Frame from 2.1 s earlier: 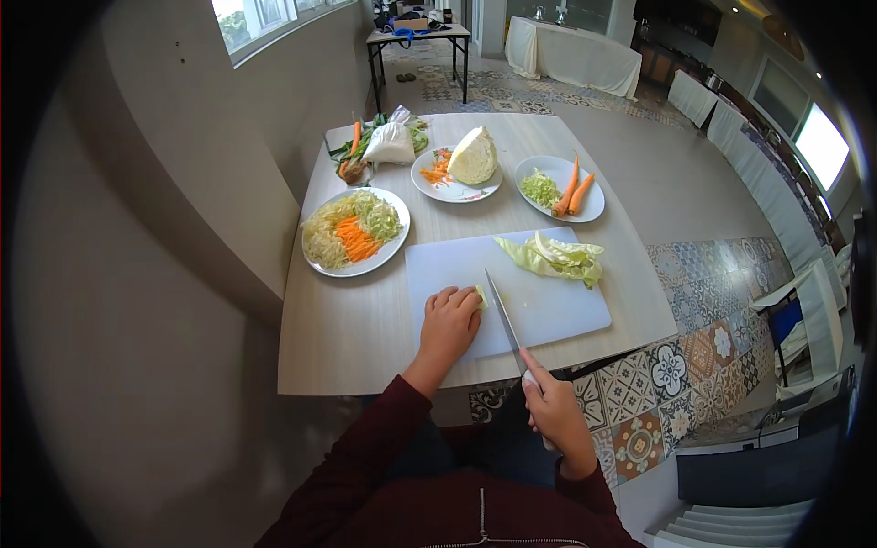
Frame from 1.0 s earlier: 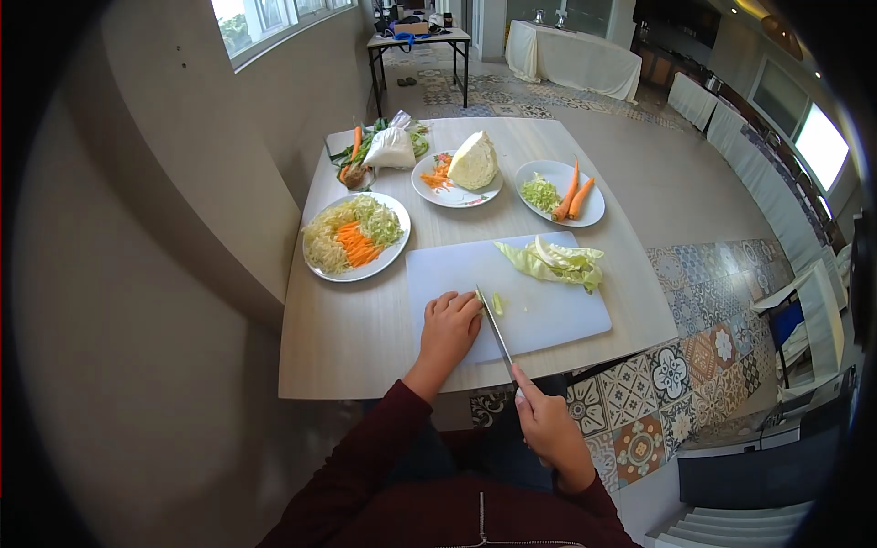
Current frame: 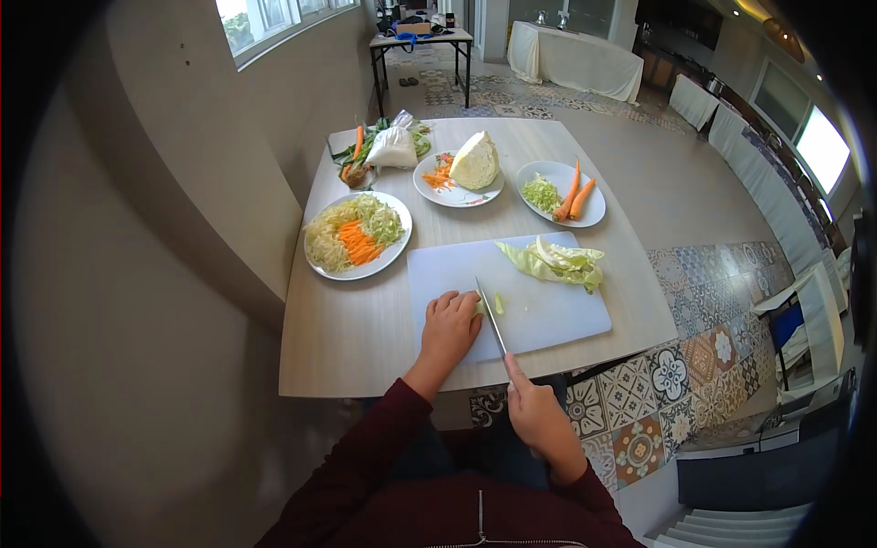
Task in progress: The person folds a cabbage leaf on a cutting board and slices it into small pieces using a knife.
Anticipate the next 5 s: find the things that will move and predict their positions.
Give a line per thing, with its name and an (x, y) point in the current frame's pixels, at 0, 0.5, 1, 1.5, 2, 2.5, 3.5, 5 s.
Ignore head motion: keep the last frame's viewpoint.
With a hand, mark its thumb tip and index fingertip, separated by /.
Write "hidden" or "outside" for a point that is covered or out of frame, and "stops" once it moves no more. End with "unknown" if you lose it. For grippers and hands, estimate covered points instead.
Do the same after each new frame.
kitchen knife with white handle: (504, 352) (513, 369) (508, 352) (519, 352) (509, 355) (502, 358) (496, 343) (509, 355)
right hand: (511, 389)/(512, 355) (520, 412)/(521, 376) (517, 386)/(516, 352) (526, 387)/(524, 352) (516, 394)/(516, 359) (509, 396)/(508, 362) (497, 380)/(502, 344) (518, 391)/(516, 356)

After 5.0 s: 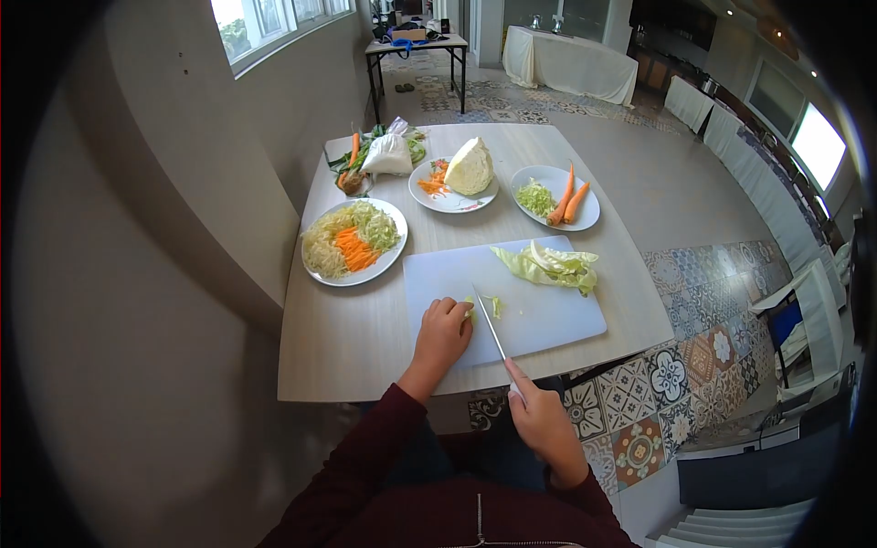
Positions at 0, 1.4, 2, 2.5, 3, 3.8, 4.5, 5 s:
kitchen knife with white handle: (504, 358) (503, 359) (513, 361) (505, 363) (510, 372) (497, 344) (510, 373) (522, 347)
right hand: (513, 393)/(511, 359) (509, 399)/(510, 364) (517, 400)/(519, 366) (512, 403)/(513, 369) (516, 410)/(516, 375) (504, 381)/(503, 347) (518, 414)/(519, 378) (529, 385)/(528, 354)

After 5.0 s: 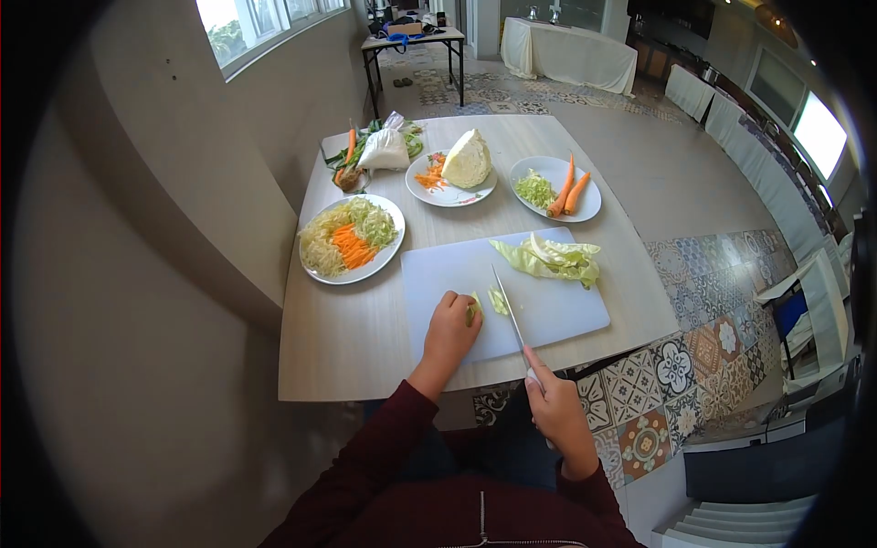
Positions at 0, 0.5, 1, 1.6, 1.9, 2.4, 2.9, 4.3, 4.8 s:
kitchen knife with white handle: (522, 342) (511, 346) (505, 357) (505, 358) (506, 359) (504, 356) (502, 357) (493, 337) (505, 370)
right hand: (529, 382)/(528, 349) (525, 388)/(522, 355) (517, 396)/(514, 364) (517, 397)/(513, 363) (516, 396)/(514, 363) (514, 393)/(511, 359) (512, 393)/(509, 358) (504, 374)/(501, 341) (513, 411)/(513, 375)

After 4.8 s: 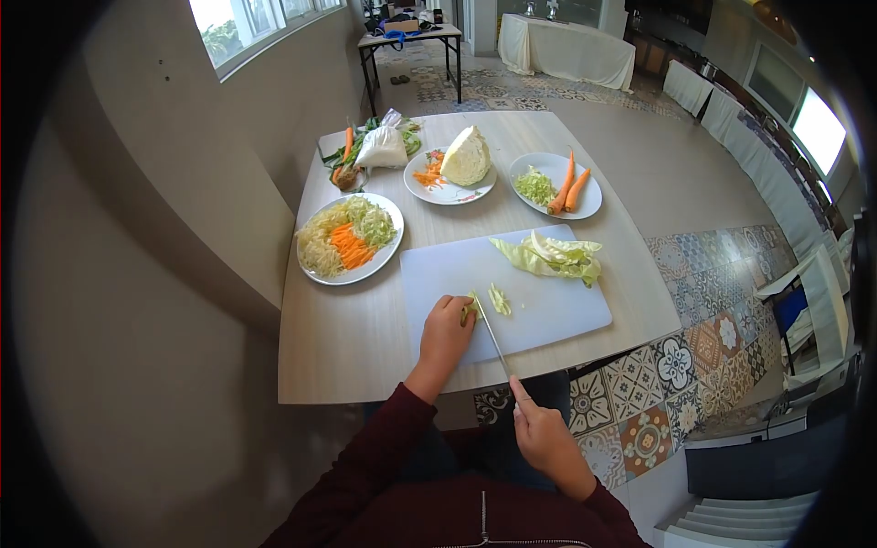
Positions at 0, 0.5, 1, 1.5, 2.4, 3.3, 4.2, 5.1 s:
kitchen knife with white handle: (507, 371) (503, 352) (521, 345) (509, 349) (509, 369) (494, 335) (501, 367) (501, 358)
right hand: (516, 412)/(516, 376) (515, 388)/(512, 355) (532, 385)/(531, 352) (522, 393)/(520, 357) (516, 407)/(516, 371) (502, 372)/(501, 339) (507, 407)/(507, 372) (507, 396)/(507, 362)

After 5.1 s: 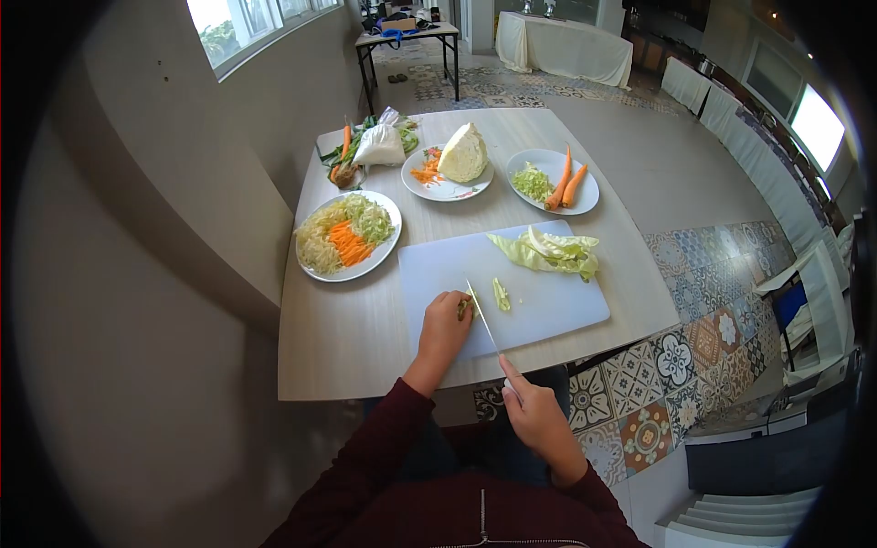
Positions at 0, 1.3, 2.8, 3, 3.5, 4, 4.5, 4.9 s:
kitchen knife with white handle: (499, 352) (507, 347) (518, 351) (519, 348) (515, 346) (500, 349) (498, 354) (500, 363)
right hand: (505, 391)/(504, 357) (515, 383)/(514, 351) (526, 387)/(526, 354) (528, 388)/(527, 354) (526, 392)/(525, 358) (512, 394)/(510, 360) (504, 393)/(503, 356) (506, 401)/(505, 365)

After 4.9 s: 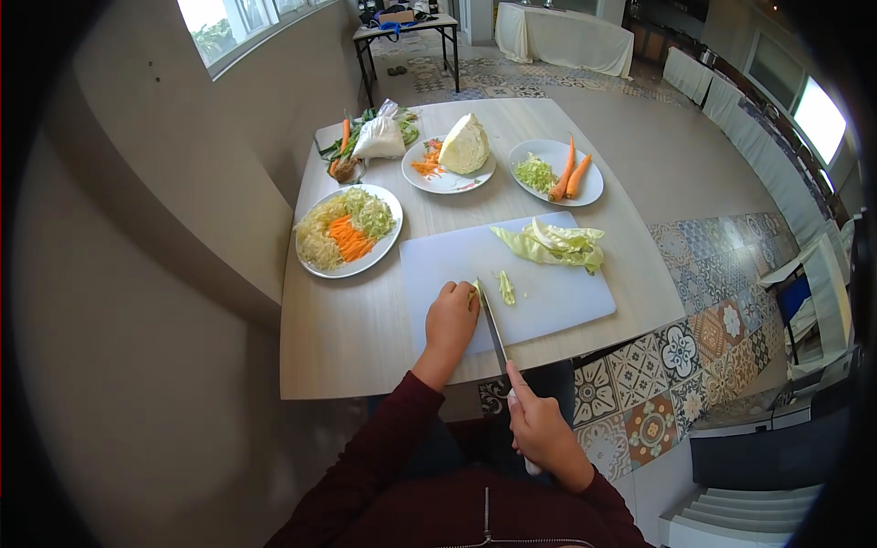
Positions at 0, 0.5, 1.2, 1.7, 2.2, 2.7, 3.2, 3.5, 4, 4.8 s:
kitchen knife with white handle: (504, 359) (494, 320) (505, 374) (494, 353) (497, 351) (510, 361) (521, 350) (508, 349) (496, 350) (495, 345)
small folded cabbage leaf: (474, 293) (476, 289) (473, 290) (466, 300) (464, 300) (464, 301) (462, 309) stops
left hand: (475, 298)/(470, 292) (475, 296)/(471, 295) (476, 296)/(467, 293) (469, 303)/(466, 295) (467, 307)/(468, 299) (467, 306)/(470, 301) (458, 329)/(471, 303) (459, 330)/(470, 303) stops
right hand: (511, 398)/(510, 361) (500, 357)/(499, 323) (511, 418)/(515, 378) (492, 404)/(501, 361) (501, 400)/(505, 360) (518, 401)/(516, 364) (531, 397)/(530, 360) (519, 398)/(519, 358) (501, 393)/(502, 358) (499, 387)/(503, 350)

